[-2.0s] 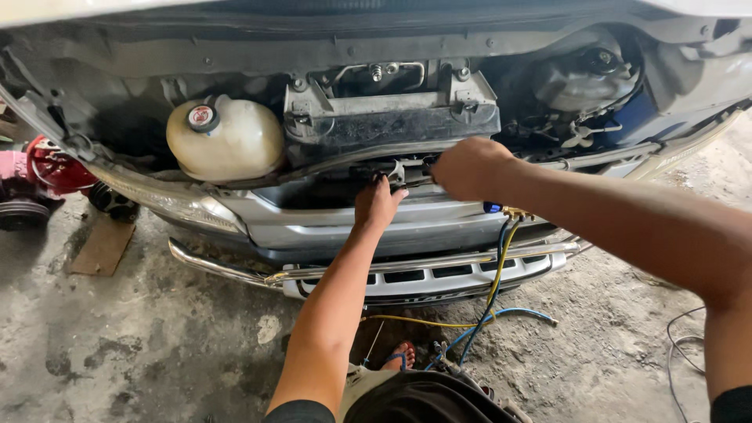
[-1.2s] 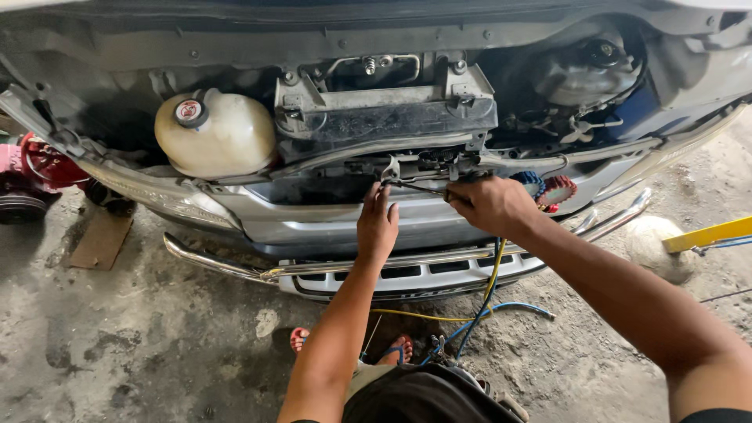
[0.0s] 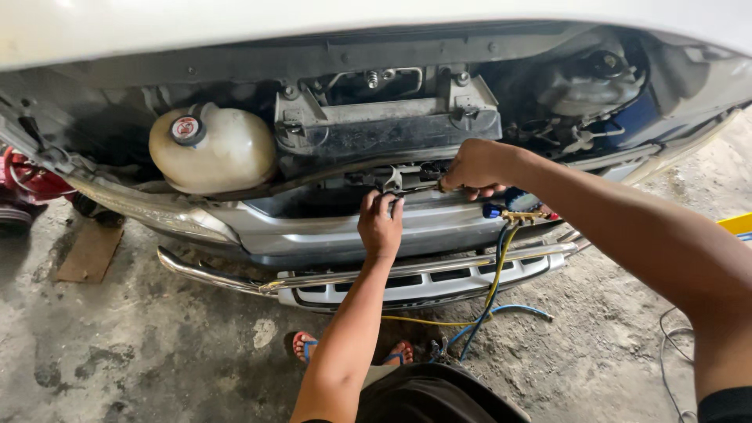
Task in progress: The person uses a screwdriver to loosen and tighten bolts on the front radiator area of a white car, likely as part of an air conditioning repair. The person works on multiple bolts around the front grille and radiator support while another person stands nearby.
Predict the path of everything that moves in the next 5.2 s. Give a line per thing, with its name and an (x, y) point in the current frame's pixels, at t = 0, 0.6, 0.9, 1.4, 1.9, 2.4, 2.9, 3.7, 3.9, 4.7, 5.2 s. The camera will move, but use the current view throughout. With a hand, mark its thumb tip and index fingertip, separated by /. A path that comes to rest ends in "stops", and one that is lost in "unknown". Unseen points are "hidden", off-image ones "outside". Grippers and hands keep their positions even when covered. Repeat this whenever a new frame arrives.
screwdriver with black and yellow handle: (436, 186) (444, 206) (442, 207) (442, 202) (433, 182) (437, 236) (438, 239) (438, 243) (442, 239) (454, 225) (460, 218)
left hand: (402, 200)/(392, 198) (400, 201)/(393, 199) (401, 199)/(392, 198) (402, 198)/(392, 198) (402, 196)/(392, 198) (399, 211)/(392, 198) (400, 219)/(394, 197) stops
right hand: (445, 186)/(450, 192) (454, 212)/(461, 212) (454, 213)/(454, 208) (452, 208)/(452, 201) (442, 178)/(458, 186) (466, 251)/(466, 253) outside/(459, 398) (443, 258)/(450, 245) (449, 255)/(455, 242) (464, 237)/(465, 222) (470, 230)/(468, 213)

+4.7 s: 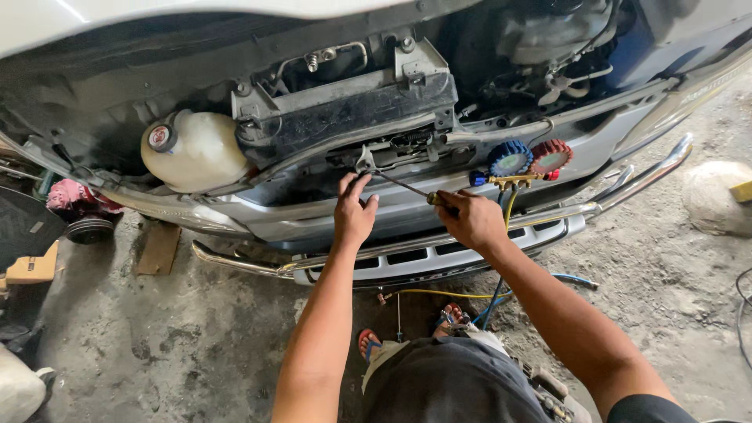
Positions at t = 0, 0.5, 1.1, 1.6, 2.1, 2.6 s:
screwdriver with black and yellow handle: (428, 196) (431, 189) (429, 189) (429, 180) (430, 176) (430, 185)
left hand: (376, 196)/(369, 177) (377, 195)/(368, 177) (377, 196)/(369, 177) (371, 193)/(368, 175) (379, 183)/(367, 178) (378, 176)/(369, 176)
right hand: (438, 207)/(439, 192) (442, 200)/(440, 183) (440, 198)/(439, 182) (442, 189)/(441, 176) (452, 182)/(439, 173) (442, 196)/(440, 178)

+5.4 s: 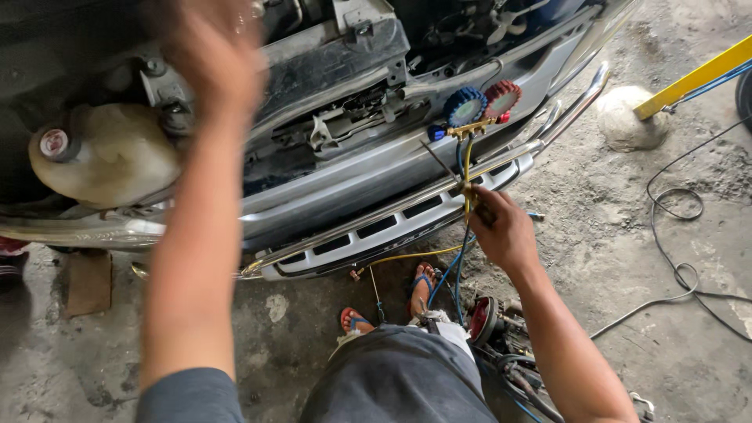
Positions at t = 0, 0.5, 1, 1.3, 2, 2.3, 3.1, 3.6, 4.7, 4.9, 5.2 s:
screwdriver with black and yellow handle: (462, 183) (469, 147) (468, 137) (473, 135) (467, 140) (466, 137) (482, 114) (477, 97) (465, 74) (464, 79) (460, 72)
left hand: (244, 6)/(228, 10) (419, 126)/(400, 105) (423, 117)/(399, 113) (423, 110)/(403, 118) (424, 112)/(406, 113) (424, 111)/(409, 114) (426, 109)/(410, 115) (428, 105)/(411, 107) (429, 104)/(406, 107) stops
right hand: (470, 215)/(474, 188) (482, 174)/(479, 149) (486, 164)/(478, 139) (489, 161)/(482, 135) (485, 165)/(476, 141) (483, 162)/(469, 138) (497, 127)/(488, 110) (499, 108)/(476, 97) (483, 73)/(497, 59) (484, 79)/(505, 69) (472, 70)/(488, 62)

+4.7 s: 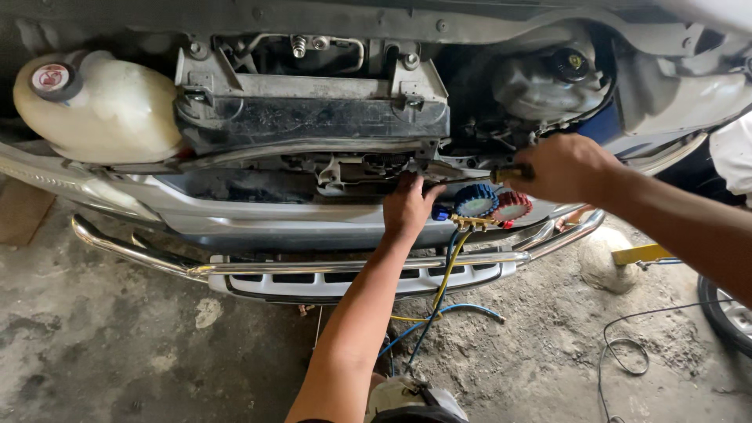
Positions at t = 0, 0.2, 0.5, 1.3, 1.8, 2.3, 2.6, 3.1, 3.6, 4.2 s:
screwdriver with black and yellow handle: (489, 176) (486, 179) (485, 173) (500, 196) (494, 193) (496, 191) (495, 191) (496, 194) (501, 204) (503, 202)
left hand: (445, 186)/(422, 179) (445, 186)/(423, 178) (443, 186)/(421, 177) (442, 189)/(418, 174) (439, 191)/(414, 179) (442, 188)/(418, 170) (443, 187)/(418, 169) (442, 186)/(417, 172) (431, 192)/(415, 176) (432, 199)/(427, 185)
right hand: (506, 183)/(522, 175) (505, 188)/(526, 186) (497, 176)/(513, 174) (513, 206)/(520, 194) (510, 206)/(519, 196) (510, 202)/(523, 192) (511, 203)/(522, 193) (507, 201)/(518, 196) (512, 213)/(521, 212) (516, 212)/(518, 205)

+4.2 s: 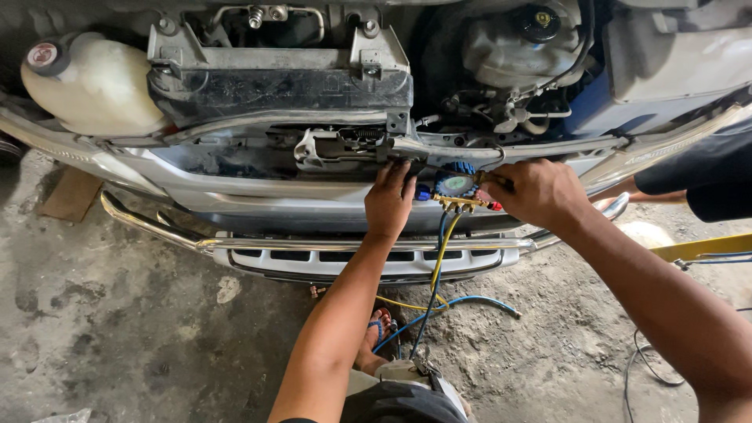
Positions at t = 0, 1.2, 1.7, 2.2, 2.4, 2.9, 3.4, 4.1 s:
screwdriver with black and yellow handle: (474, 176) (465, 138) (473, 161) (461, 164) (463, 164) (461, 162) (463, 154) (466, 169)
left hand: (412, 177)/(407, 161) (419, 161)/(408, 162) (425, 166)/(400, 162) (424, 166)/(402, 160) (424, 165)/(401, 160) (425, 165)/(401, 160) (422, 162)/(401, 160) (418, 167)/(401, 162)
right hand: (485, 186)/(490, 179) (484, 142)/(495, 125) (487, 176)/(489, 158) (473, 176)/(477, 162) (477, 176)/(479, 158) (474, 172)/(480, 156) (470, 167)/(479, 158) (470, 175)/(484, 176)

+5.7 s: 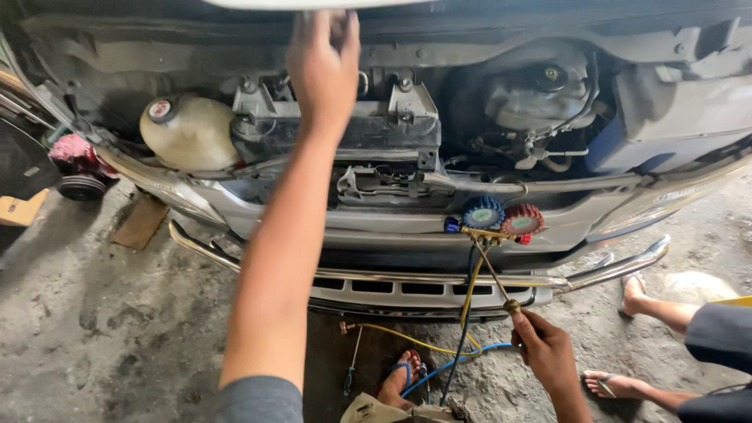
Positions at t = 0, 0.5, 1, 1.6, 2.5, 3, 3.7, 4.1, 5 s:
screwdriver with black and yellow handle: (506, 300) (520, 312) (541, 289) (515, 221) (493, 319) (482, 309) (542, 350) outside hidden
red and blue manifold gauge set with hoses: (498, 223) (498, 223) (498, 223) (490, 223) (477, 327) (466, 332) (513, 347) outside hidden
left hand: (355, 20)/(340, 17) (359, 30)/(348, 28) (403, 237)/(401, 208) (402, 244)/(401, 217) (405, 248)/(401, 219) (405, 249)/(402, 218) (409, 250)/(403, 218) (405, 252)/(400, 220) (396, 255)/(399, 225)
right hand: (518, 315)/(510, 314) (531, 329)/(521, 326) (522, 292)/(524, 292) (506, 225)/(505, 212) (490, 327)/(501, 321) (479, 323)/(479, 312) (530, 352)/(538, 346) outside outside

